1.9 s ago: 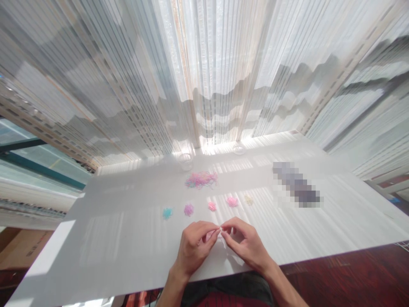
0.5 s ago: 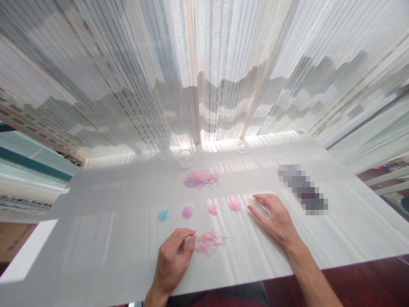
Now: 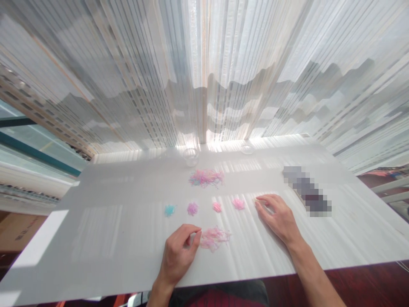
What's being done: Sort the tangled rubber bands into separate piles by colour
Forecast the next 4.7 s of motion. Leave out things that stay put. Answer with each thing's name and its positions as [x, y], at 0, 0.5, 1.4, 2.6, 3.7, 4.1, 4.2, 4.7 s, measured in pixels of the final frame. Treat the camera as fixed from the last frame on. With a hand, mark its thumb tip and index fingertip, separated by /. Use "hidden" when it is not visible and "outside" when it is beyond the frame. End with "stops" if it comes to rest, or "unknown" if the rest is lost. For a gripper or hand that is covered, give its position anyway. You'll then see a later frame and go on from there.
pink rubber band: hidden hidden hidden [215, 231] [214, 230] [245, 208] [245, 208] [242, 206]
left hand: [198, 233]/[200, 233] [197, 234]/[200, 233] [201, 238]/[205, 234] [208, 236]/[210, 236] [207, 233]/[209, 232] [205, 231]/[206, 228] [205, 231]/[207, 229] [206, 233]/[208, 231]
right hand: [258, 202]/[256, 201] [261, 202]/[258, 200] [231, 240]/[230, 246] [223, 233]/[218, 234] [223, 232]/[219, 233] [247, 211]/[246, 211] [248, 210]/[247, 211] [245, 208]/[243, 210]

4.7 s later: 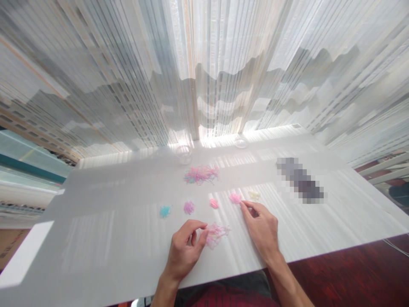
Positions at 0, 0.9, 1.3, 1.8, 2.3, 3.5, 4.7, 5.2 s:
purple rubber band: hidden hidden [214, 228] [216, 226] [217, 227] [188, 210] [188, 211] hidden
left hand: [204, 231]/[206, 229] [207, 234]/[211, 228] [208, 230]/[212, 231] [210, 230]/[213, 223] [211, 232]/[215, 229] [184, 214]/[185, 214] [185, 214]/[184, 216] [205, 236]/[207, 226]
right hand: [242, 202]/[241, 205] [224, 234]/[219, 229] [219, 230]/[216, 230] [223, 229]/[218, 229] [223, 230]/[219, 231] [224, 229]/[219, 231] [224, 228]/[219, 232] [231, 224]/[225, 222]

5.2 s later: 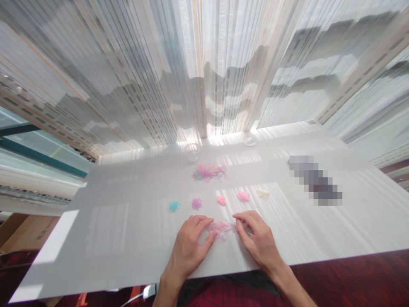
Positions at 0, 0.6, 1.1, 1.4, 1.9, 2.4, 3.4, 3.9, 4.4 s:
left hand: [213, 231]/[215, 222] [215, 228]/[218, 226] [213, 230]/[216, 226] [217, 231]/[221, 227] [228, 232]/[232, 229] [222, 232]/[226, 230] [223, 234]/[226, 234] stops
right hand: [239, 221]/[233, 219] [235, 229]/[231, 227] [239, 227]/[237, 229] [239, 225]/[237, 230] [237, 230]/[236, 235] [232, 234]/[228, 236] [235, 235]/[231, 235] [236, 235]/[233, 235] [235, 238]/[231, 238]

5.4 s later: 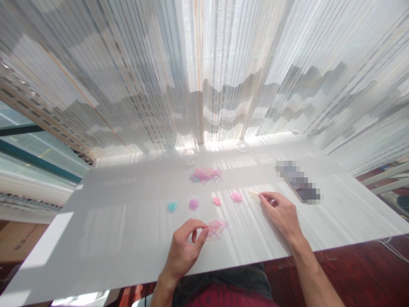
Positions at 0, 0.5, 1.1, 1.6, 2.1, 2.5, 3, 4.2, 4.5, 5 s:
left hand: [205, 229]/[207, 231] [206, 228]/[208, 231] [207, 226]/[211, 225] [202, 226]/[207, 224] [204, 227]/[209, 226] [216, 227]/[216, 223] [203, 223]/[205, 224] [214, 233]/[217, 231] stops
right hand: [259, 194]/[258, 197] [259, 196]/[258, 197] [226, 220]/[221, 220] [224, 220]/[221, 223] [226, 214]/[224, 218] [220, 219]/[218, 222] [233, 229]/[230, 227] [219, 231]/[217, 232] [218, 232]/[216, 233] [220, 232]/[220, 236]

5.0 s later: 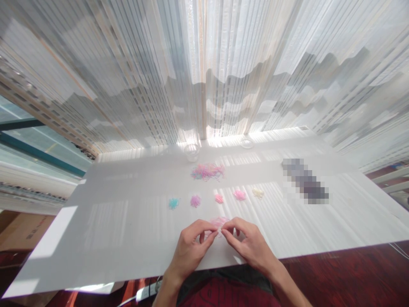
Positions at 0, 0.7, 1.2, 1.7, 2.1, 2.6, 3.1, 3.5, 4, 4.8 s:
yellow rubber band: [220, 230] [221, 230] [223, 229] [245, 205] [260, 193] hidden hidden hidden hidden hidden
left hand: [216, 232]/[218, 232] [216, 232]/[218, 231] [216, 232]/[217, 234] [210, 227]/[214, 226] [202, 225]/[205, 227] [202, 226]/[205, 225] [204, 232]/[207, 229] [206, 232]/[209, 230] [205, 230]/[208, 231] [213, 221]/[214, 216]
right hand: [223, 230]/[222, 234] [226, 230]/[224, 233] [228, 231]/[228, 235] [249, 206]/[248, 208] [263, 192]/[262, 195] [268, 194]/[266, 196] [226, 232]/[222, 231] [219, 234]/[214, 231] [224, 227]/[219, 230] [226, 216]/[223, 218]

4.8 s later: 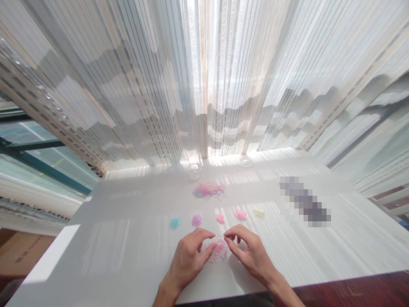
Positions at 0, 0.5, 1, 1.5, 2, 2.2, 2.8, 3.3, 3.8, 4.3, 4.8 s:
purple rubber band: hidden [212, 194] [210, 202] [210, 203] [210, 207] [211, 205] [212, 208] [201, 208] [197, 216] stops
left hand: [214, 243]/[216, 237] [207, 198]/[210, 198] [205, 203]/[207, 205] [206, 205]/[209, 207] [205, 206]/[207, 210] [207, 208]/[209, 207] [208, 210]/[209, 212] [199, 209]/[199, 213] [194, 215]/[197, 219] stops
right hand: [227, 237]/[224, 239] [217, 197]/[215, 197] [217, 206]/[214, 202] [217, 206]/[213, 203] [218, 206]/[213, 208] [218, 206]/[213, 207] [216, 207]/[215, 209] [217, 207]/[214, 209] [222, 201]/[219, 205] stops

